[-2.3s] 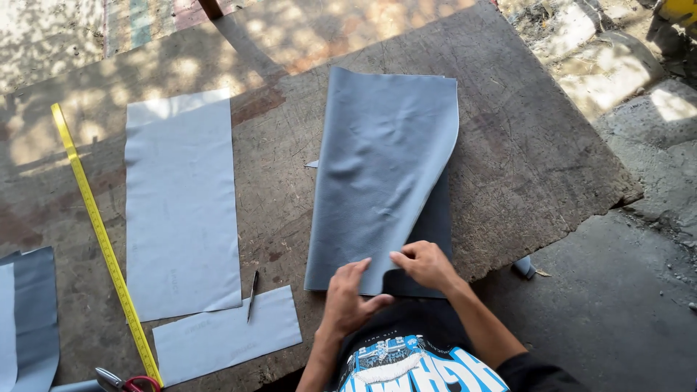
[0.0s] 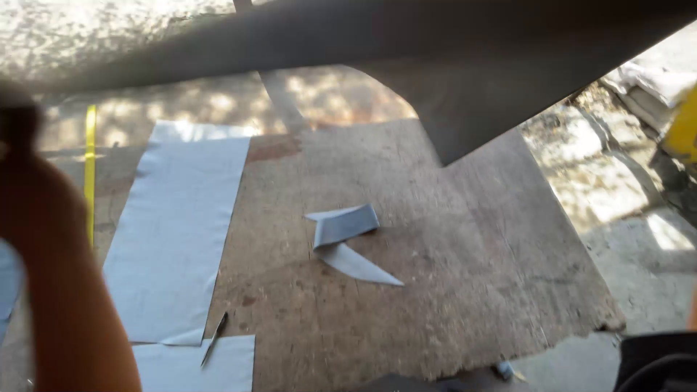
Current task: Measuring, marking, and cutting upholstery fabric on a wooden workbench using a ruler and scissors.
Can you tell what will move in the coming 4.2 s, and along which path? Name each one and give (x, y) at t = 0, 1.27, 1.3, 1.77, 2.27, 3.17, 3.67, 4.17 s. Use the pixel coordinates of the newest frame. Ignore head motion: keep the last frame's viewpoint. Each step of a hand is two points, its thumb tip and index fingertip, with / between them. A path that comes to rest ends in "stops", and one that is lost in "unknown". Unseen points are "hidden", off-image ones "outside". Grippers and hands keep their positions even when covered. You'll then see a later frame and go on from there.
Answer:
large gray upholstery fabric sheet: hidden (373, 259) (375, 260) (378, 269) (397, 227) (383, 183) (381, 186) (384, 220)
large gray upholstery fabric sheet: (457, 60) hidden hidden hidden (391, 319) stops
left hand: (29, 115)/(38, 109) outside outside outside (220, 300)/(217, 303) (275, 216)/(262, 215) (268, 228)/(264, 231) (271, 273)/(266, 279)
right hand: (655, 42)/(662, 38) (525, 377)/(530, 376) (526, 376)/(531, 375) (559, 377)/(560, 386) (611, 271)/(597, 253) (471, 211)/(485, 214) (491, 221)/(497, 226) (503, 233)/(511, 243)

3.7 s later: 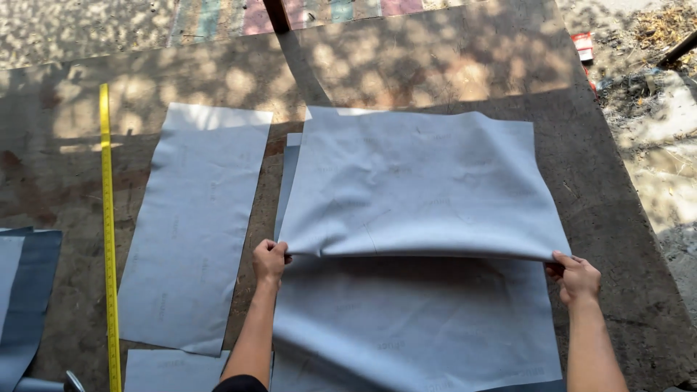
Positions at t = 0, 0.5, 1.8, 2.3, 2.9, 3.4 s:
large gray upholstery fabric sheet: (419, 201) (419, 249) (412, 319) (413, 325) outside (412, 379)
left hand: (285, 248)/(280, 252) (288, 297)/(282, 304) (279, 371)/(272, 369) (248, 363)/(250, 355) outside/(220, 390) (245, 346)/(247, 338)
right hand: (555, 250)/(561, 255) (571, 271)/(579, 285) (566, 325)/(573, 339) (613, 324)/(617, 325) outside (609, 346)/(614, 347)

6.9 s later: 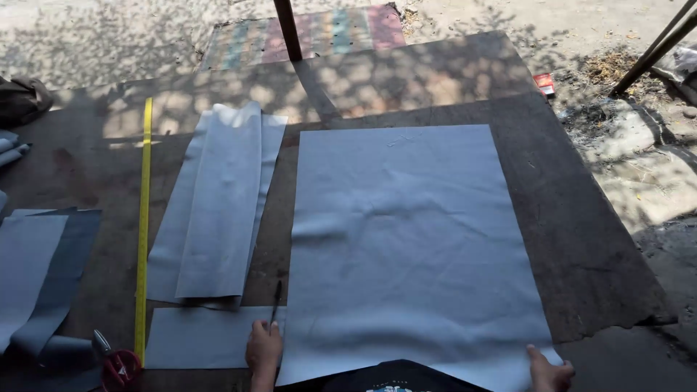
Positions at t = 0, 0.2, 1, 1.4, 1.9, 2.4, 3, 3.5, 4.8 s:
large gray upholstery fabric sheet: (408, 245) (414, 252) (415, 232) (418, 244) (434, 173) (405, 252) (406, 280) (408, 264) (400, 239)
black pen: (276, 304) (280, 306) (298, 237) (298, 237) (210, 134) (253, 319) (268, 346) (243, 288) (335, 217)
left hand: (275, 323)/(267, 324) (285, 319)/(269, 314) (307, 236)/(297, 244) (312, 243)/(307, 245) (248, 142)/(247, 139) (269, 316)/(270, 324) (283, 345)/(282, 359) (262, 289)/(258, 298) (329, 221)/(326, 217)
right hand: (542, 350)/(575, 373) (550, 341)/(585, 361) (509, 232)/(534, 241) (522, 235)/(529, 239) (623, 131)/(632, 127) (572, 299)/(573, 304) (543, 333)/(550, 351) (567, 260)/(571, 255) (433, 254)/(447, 272)

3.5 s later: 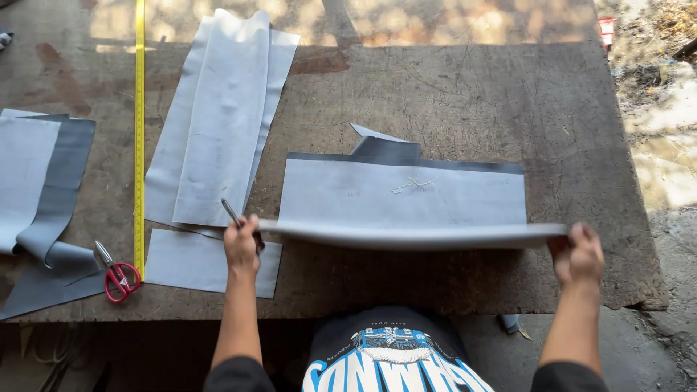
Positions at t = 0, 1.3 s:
large gray upholstery fabric sheet: (405, 212) (401, 183)
black pen: (232, 215) (336, 151)
left hand: (251, 218)/(247, 226) (330, 155)/(327, 150)
right hand: (573, 230)/(579, 225) (433, 203)/(444, 223)

